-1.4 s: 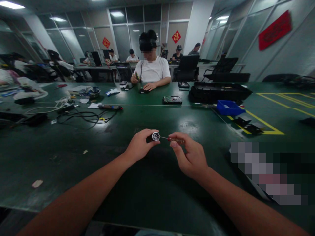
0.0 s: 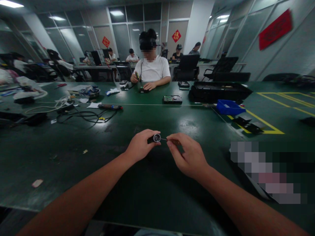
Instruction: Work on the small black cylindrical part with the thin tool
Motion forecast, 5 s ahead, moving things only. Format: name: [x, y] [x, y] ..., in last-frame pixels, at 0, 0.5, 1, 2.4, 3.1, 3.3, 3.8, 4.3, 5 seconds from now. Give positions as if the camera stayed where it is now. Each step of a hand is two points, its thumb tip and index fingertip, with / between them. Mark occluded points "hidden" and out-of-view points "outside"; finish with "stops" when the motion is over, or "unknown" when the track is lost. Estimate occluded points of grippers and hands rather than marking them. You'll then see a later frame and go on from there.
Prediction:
thin red-handled screwdriver: [169, 140] [173, 135] [174, 136] [169, 139] [173, 134] [174, 134] [174, 134] [175, 134] [171, 138]
right hand: [170, 143]/[166, 141] [177, 132]/[174, 132] [179, 131]/[176, 131] [172, 139]/[168, 139] [181, 127]/[175, 130] [183, 126]/[177, 130] [182, 127]/[177, 130] [182, 128]/[177, 130] [173, 137]/[170, 136]

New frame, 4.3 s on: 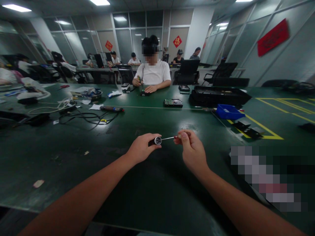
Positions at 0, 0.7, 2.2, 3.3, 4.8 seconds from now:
right hand: [182, 132]/[178, 133] [174, 141]/[170, 139] [176, 136]/[174, 135] [175, 140]/[172, 135] [170, 141]/[176, 146]

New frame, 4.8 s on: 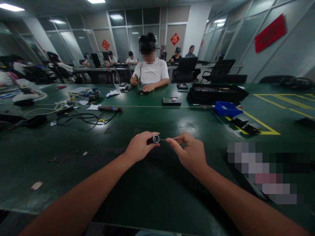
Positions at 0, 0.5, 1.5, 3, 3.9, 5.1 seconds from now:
right hand: [168, 139]/[174, 144] [172, 139]/[169, 140] [179, 131]/[175, 132] [165, 143]/[165, 141] [162, 143]/[160, 143] [172, 138]/[167, 134]

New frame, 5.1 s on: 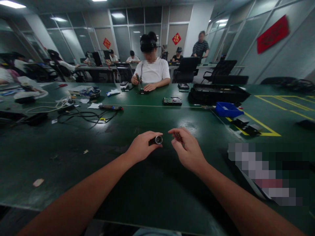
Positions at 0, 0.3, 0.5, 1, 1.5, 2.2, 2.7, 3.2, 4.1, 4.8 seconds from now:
thin red-handled screwdriver: [177, 136] [178, 134] [175, 135] [172, 137] [171, 137] [172, 139] [173, 138] [168, 140] [175, 134] [171, 139]
right hand: [173, 138]/[168, 133] [174, 136]/[172, 134] [178, 136]/[176, 130] [174, 139]/[171, 134] [173, 139]/[171, 135] [175, 139]/[172, 136] [173, 137]/[172, 135] [169, 144]/[165, 142] [183, 127]/[179, 129] [171, 137]/[173, 141]

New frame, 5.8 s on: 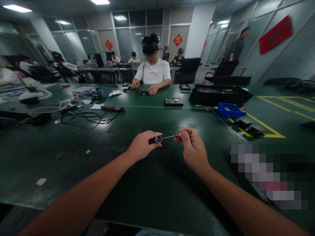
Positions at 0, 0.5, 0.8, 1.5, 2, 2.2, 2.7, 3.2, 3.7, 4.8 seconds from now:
thin red-handled screwdriver: [176, 136] [173, 138] [174, 136] [176, 135] [173, 140] [175, 134] [178, 134] [173, 139] [176, 138] [184, 135]
right hand: [182, 130]/[178, 132] [175, 137]/[173, 137] [179, 133]/[176, 131] [181, 131]/[177, 131] [176, 139]/[171, 141] [180, 132]/[177, 131] [185, 128]/[180, 130] [175, 138]/[173, 135] [177, 137]/[175, 136] [178, 134]/[177, 135]

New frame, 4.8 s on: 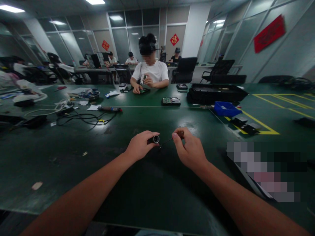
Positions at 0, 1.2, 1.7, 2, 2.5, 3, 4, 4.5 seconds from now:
thin red-handled screwdriver: [180, 134] [164, 148] [167, 143] [172, 143] [172, 141] [173, 135] [171, 136] [170, 139]
left hand: [157, 143]/[160, 134] [157, 140]/[157, 131] [156, 140]/[156, 131] [159, 143]/[161, 135] [161, 148]/[166, 141] [158, 142]/[159, 133] stops
right hand: [174, 134]/[173, 135] [160, 146]/[158, 146] [163, 143]/[158, 141] [163, 139]/[159, 136] [162, 141]/[163, 138] [169, 137]/[165, 132] [173, 134]/[172, 134] [170, 141]/[167, 141]

